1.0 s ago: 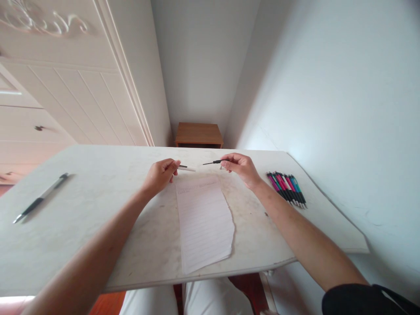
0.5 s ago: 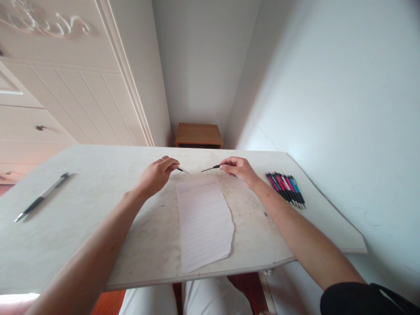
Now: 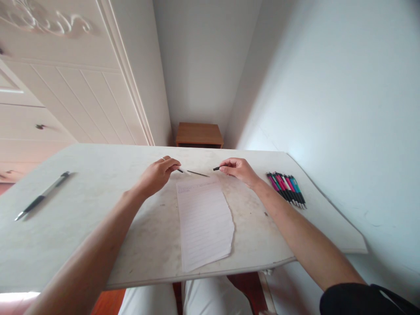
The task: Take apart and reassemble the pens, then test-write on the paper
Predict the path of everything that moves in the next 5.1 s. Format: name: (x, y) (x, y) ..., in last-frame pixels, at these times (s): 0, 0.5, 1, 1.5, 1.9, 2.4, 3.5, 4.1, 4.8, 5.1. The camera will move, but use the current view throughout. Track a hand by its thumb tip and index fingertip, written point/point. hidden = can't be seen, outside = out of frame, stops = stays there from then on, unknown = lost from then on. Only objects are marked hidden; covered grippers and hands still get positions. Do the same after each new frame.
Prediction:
white pen barrel with black clip: (182, 170) (180, 170) (181, 171) (171, 172) stops
black pen grip section: (218, 168) (218, 172) (218, 171) (221, 171) (223, 173) (225, 174) (218, 177) (220, 178) (225, 180) (225, 180)
left hand: (175, 166)/(180, 168) (169, 168)/(181, 167) (172, 165)/(179, 167) (165, 172)/(165, 172) (166, 173)/(166, 173) (167, 166)/(164, 169) (200, 174)/(201, 178) (202, 174)/(202, 177) (199, 174)/(201, 174) (183, 170)/(183, 167)
right hand: (219, 169)/(220, 168) (219, 174)/(218, 171) (218, 173)/(218, 170) (224, 173)/(220, 170) (228, 176)/(225, 173) (226, 167)/(226, 170) (210, 177)/(208, 176) (208, 175)/(207, 177) (218, 171)/(215, 175) (224, 164)/(221, 168)

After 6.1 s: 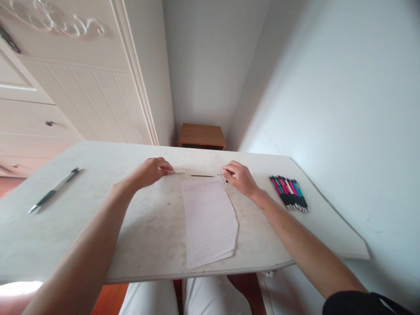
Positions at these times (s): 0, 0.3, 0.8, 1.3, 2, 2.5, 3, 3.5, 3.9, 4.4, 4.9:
white pen barrel with black clip: (175, 171) (170, 172) (175, 181) (177, 178) (177, 176) (177, 176) (177, 175) (177, 176) (178, 175) (176, 175) (179, 177)
left hand: (172, 170)/(172, 173) (167, 173)/(168, 175) (176, 180)/(179, 180) stops
right hand: (223, 170)/(220, 174) (217, 175)/(213, 176) (197, 182)/(197, 180) (193, 179)/(194, 180) (192, 177)/(192, 179) (190, 180)/(190, 180) (187, 182)/(188, 183) (185, 183)/(185, 182) (187, 179)/(187, 183) (200, 170)/(198, 167) (198, 174)/(193, 163)

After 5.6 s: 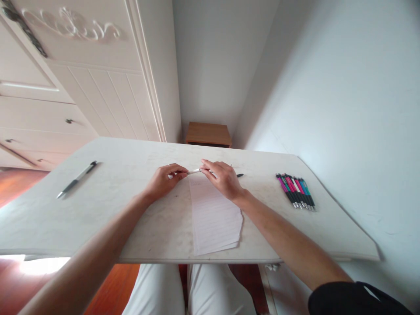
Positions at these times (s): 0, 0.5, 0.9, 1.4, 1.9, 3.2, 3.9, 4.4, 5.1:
white pen barrel with black clip: (189, 172) (189, 173) (182, 161) (183, 172) (184, 174) (198, 170) (188, 171) (180, 172) (180, 172)
left hand: (186, 173)/(188, 174) (187, 174)/(188, 175) (180, 165)/(181, 165) (183, 172)/(184, 174) (184, 174)/(185, 174) (207, 171)/(205, 171) (203, 172)/(205, 174) (202, 169)/(204, 172) (201, 168)/(205, 168)
right hand: (203, 171)/(198, 161) (201, 173)/(198, 163) (210, 165)/(205, 159) (230, 158)/(225, 156) (228, 169)/(224, 170) (223, 165)/(222, 167) (223, 161)/(221, 163) (222, 160)/(219, 162) (225, 159)/(221, 159)

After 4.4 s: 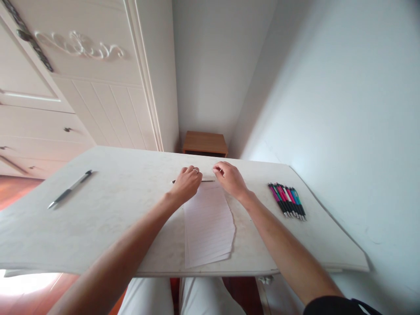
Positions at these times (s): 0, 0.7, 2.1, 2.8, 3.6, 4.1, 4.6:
thin pen ink refill: (207, 180) (208, 181) (209, 169) (209, 170) (210, 173) stops
right hand: (216, 170)/(213, 172) (219, 169)/(215, 169) (221, 168)/(218, 163) (221, 168)/(218, 163) (216, 173)/(210, 169) stops

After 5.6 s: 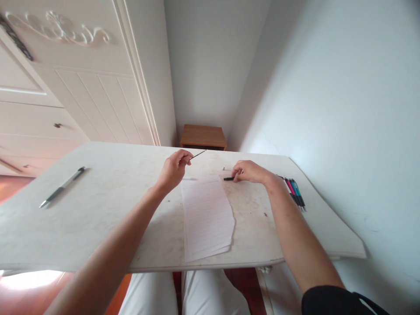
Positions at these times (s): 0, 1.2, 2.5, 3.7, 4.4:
white pen barrel with black clip: (188, 179) (188, 179) (188, 179) (188, 179) (180, 176)
black pen grip section: (229, 179) (217, 170) (213, 173) (211, 173) (219, 168)
thin pen ink refill: (198, 154) (204, 168) (204, 172) (203, 174) (209, 167)
left hand: (187, 158)/(191, 158) (194, 167)/(198, 170) (200, 171)/(203, 171) (207, 175)/(206, 168) (180, 177)/(180, 175)
right hand: (235, 181)/(233, 179) (221, 174)/(223, 170) (217, 177)/(218, 172) (215, 178)/(216, 173) (221, 173)/(223, 168)

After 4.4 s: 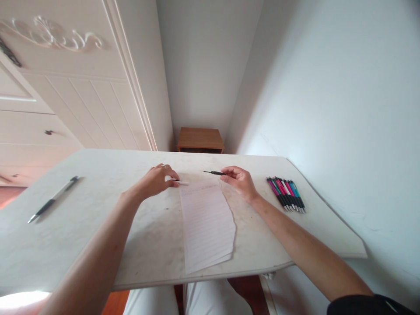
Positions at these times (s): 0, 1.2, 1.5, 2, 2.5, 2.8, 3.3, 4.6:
white pen barrel with black clip: (178, 182) (189, 175) (189, 175) (197, 180) (199, 181) (199, 180) (200, 179) (202, 178)
left hand: (178, 183)/(178, 181) (189, 175)/(189, 176) (189, 175)/(189, 176) (195, 180)/(195, 181) (198, 181)/(198, 184) (198, 181)/(198, 182) (199, 182)/(201, 179) (201, 179)/(198, 174)
right hand: (220, 178)/(222, 172) (224, 177)/(223, 174) (224, 177)/(223, 174) (220, 181)/(219, 179) (218, 183)/(217, 180) (218, 182)/(217, 179) (218, 182)/(218, 182) (221, 180)/(221, 180)

